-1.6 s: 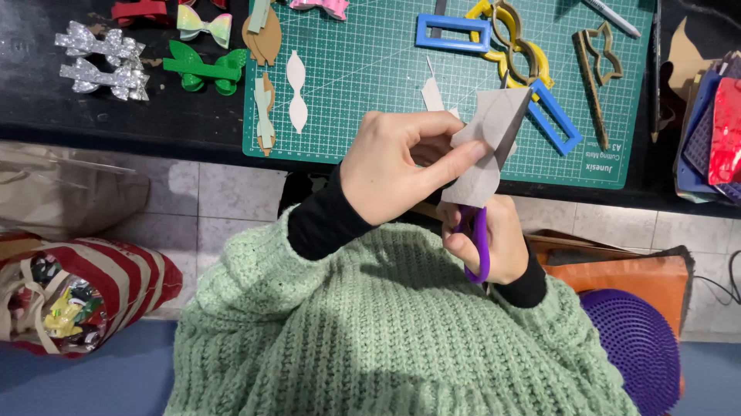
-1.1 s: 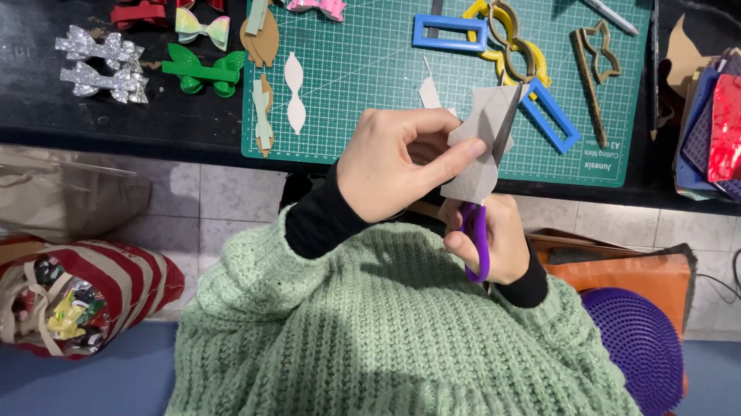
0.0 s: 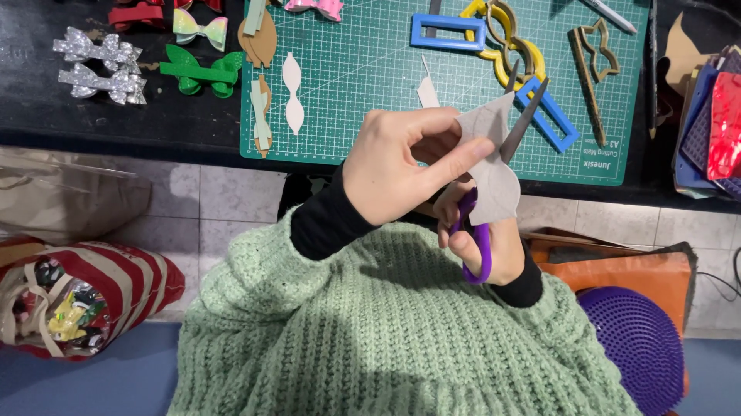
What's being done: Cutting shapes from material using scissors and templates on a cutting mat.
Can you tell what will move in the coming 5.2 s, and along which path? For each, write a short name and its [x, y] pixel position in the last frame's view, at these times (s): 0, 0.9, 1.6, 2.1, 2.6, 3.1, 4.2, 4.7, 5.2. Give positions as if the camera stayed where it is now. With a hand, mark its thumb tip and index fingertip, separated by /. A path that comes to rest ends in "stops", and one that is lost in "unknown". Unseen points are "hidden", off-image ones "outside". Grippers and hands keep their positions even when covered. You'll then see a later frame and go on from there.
purple-handled scissors: [486, 192] [491, 190] [487, 191] [490, 189] [495, 192] [495, 193] [490, 206] [491, 224] [537, 165]
white bow-shaped material piece: [490, 158] [483, 160] [473, 153] [470, 168] [466, 168] [458, 185] [473, 199] [469, 212] [448, 191]
left hand: [484, 151]/[459, 160] [479, 150]/[463, 154] [477, 139]/[464, 143] [478, 152]/[465, 152] [478, 151]/[472, 148] [478, 157]/[478, 148] [487, 173]/[475, 174] [478, 194]/[468, 197] [454, 194]/[451, 136]
right hand: [458, 239]/[453, 217] [465, 239]/[444, 208] [455, 248]/[464, 231] [465, 244]/[449, 219] [459, 254]/[473, 234] [465, 256]/[475, 226] [456, 257]/[458, 242] [460, 260]/[463, 255] [482, 193]/[484, 194]

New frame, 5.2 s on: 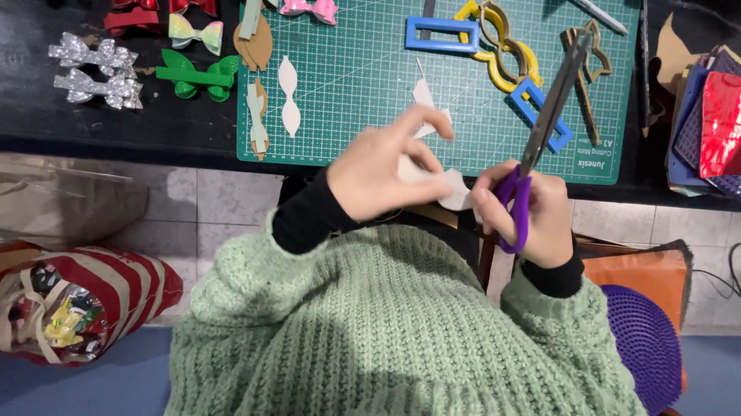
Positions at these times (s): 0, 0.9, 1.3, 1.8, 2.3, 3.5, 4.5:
purple-handled scissors: [530, 162] [500, 201] [463, 202] [464, 195] [467, 196] [471, 196] [475, 195]
white bow-shaped material piece: [442, 188] [458, 101] [471, 102] [474, 98] [477, 97] [472, 104] [478, 107]
left hand: [448, 191]/[444, 133] [448, 143]/[444, 137] [458, 153]/[452, 151] [458, 153]/[452, 151] [460, 154]/[453, 152] [466, 159]/[458, 159] [467, 158]/[461, 153]
right hand: [476, 191]/[478, 192] [470, 254]/[464, 226] [430, 256]/[441, 227] [429, 249]/[445, 226] [427, 247]/[445, 227] [445, 249]/[444, 228] [449, 249]/[448, 229]

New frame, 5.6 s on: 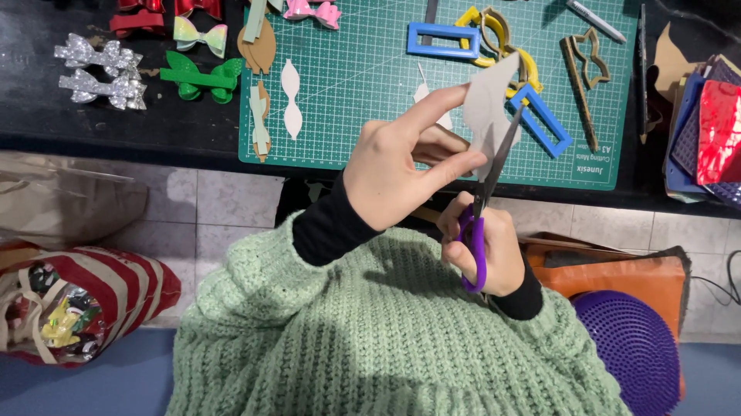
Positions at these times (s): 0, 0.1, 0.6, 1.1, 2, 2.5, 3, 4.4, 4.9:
white bow-shaped material piece: [489, 113] [493, 116] [496, 124] [501, 128] [505, 142] [504, 145] [503, 146] [508, 149] [511, 150]
left hand: [478, 163]/[477, 88] [476, 167]/[473, 82] [477, 168]/[486, 74] [474, 162]/[489, 77] [478, 175]/[524, 86] [472, 176]/[523, 94] [475, 158]/[471, 150] [495, 149]/[493, 136] [497, 152]/[495, 139]
right hand: [446, 249]/[457, 237] [447, 249]/[457, 233] [452, 255]/[466, 240] [453, 262]/[468, 240] [459, 267]/[480, 246] [462, 269]/[483, 249] [453, 258]/[476, 243] [445, 242]/[460, 229] [451, 243]/[462, 221]

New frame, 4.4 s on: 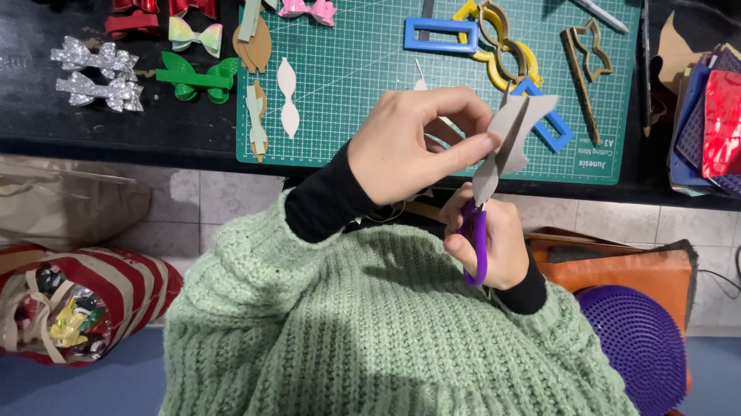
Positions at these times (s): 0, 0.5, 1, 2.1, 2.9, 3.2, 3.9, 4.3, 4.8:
white bow-shaped material piece: [504, 144] [507, 145] [507, 149] [506, 149] [501, 147] [498, 147] [493, 158] [488, 166] [482, 170]
left hand: [490, 144]/[489, 132] [492, 147]/[490, 134] [492, 152]/[489, 139] [492, 154]/[484, 144] [488, 152]/[480, 145] [491, 143]/[489, 136] [491, 154]/[479, 149] [490, 160]/[490, 151] [487, 158]/[486, 154]
right hand: [442, 240]/[458, 226] [448, 240]/[459, 218] [455, 242]/[460, 223] [461, 242]/[456, 219] [456, 242]/[467, 233] [451, 241]/[462, 231] [458, 246]/[471, 235] [464, 250]/[468, 228] [462, 251]/[473, 234]

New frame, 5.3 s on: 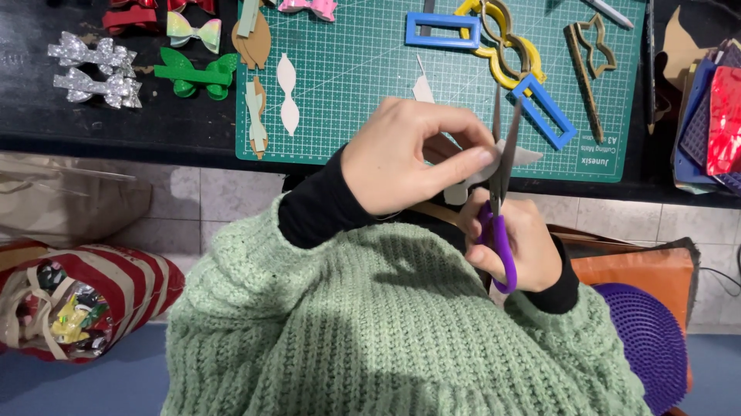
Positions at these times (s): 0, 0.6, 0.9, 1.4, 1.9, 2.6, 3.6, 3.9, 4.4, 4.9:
purple-handled scissors: [498, 195] [500, 193] [502, 193] [491, 196] [487, 198] [497, 199] [496, 227] [501, 227] [526, 203] [532, 186]
white bow-shaped material piece: [477, 174] [475, 178] [476, 179] [483, 194] [479, 190] [442, 189] [297, 137] [287, 103] [281, 99] [281, 99]
white L-shaped material scrap: [424, 90] [424, 90] [424, 90] [424, 90] [424, 90] [424, 90] [424, 90] [424, 90] [424, 90] [423, 126]
left hand: [486, 156]/[489, 152] [487, 162]/[486, 155] [491, 158]/[489, 155] [485, 165]/[485, 168] [483, 164]/[481, 162] [474, 162]/[473, 156] [286, 142]/[289, 142] [286, 88]/[286, 96] [416, 144]/[397, 115] [422, 120]/[421, 106]
right hand: [465, 256]/[476, 236] [464, 256]/[483, 234] [464, 255]/[483, 235] [454, 251]/[467, 236] [452, 245]/[467, 239] [473, 262]/[495, 240] [466, 238]/[492, 229] [461, 244]/[480, 238] [479, 218]/[498, 214] [481, 206]/[503, 201]

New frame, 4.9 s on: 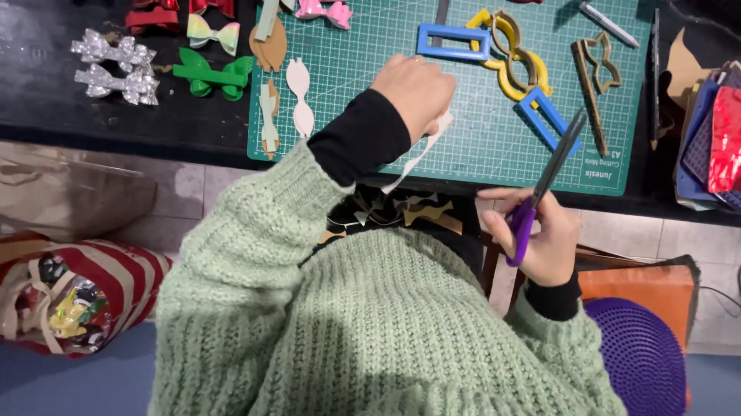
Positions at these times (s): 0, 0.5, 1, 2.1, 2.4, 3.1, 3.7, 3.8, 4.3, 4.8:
purple-handled scissors: [537, 194] [501, 115] [584, 131] [473, 196] [474, 194] [477, 195] stops
white L-shaped material scrap: [437, 129] [448, 146] [481, 119] [476, 113] [478, 115] [480, 116] [482, 117] [481, 115] [482, 125] [483, 125]
left hand: [431, 127]/[431, 113] [446, 143]/[461, 103] [477, 155]/[473, 142] [468, 142]/[461, 140] [469, 144]/[462, 141] [472, 148]/[465, 145] [473, 149]/[466, 146] [477, 145]/[469, 138] [480, 141]/[472, 135] [479, 141]/[476, 136]
right hand: [487, 211]/[508, 207] [459, 144]/[488, 140] [500, 139]/[539, 149] [441, 241]/[455, 228] [440, 239]/[454, 227] [441, 241]/[457, 233] [440, 237]/[458, 238] [439, 238]/[456, 236] [437, 239]/[459, 231] [438, 239]/[463, 235]

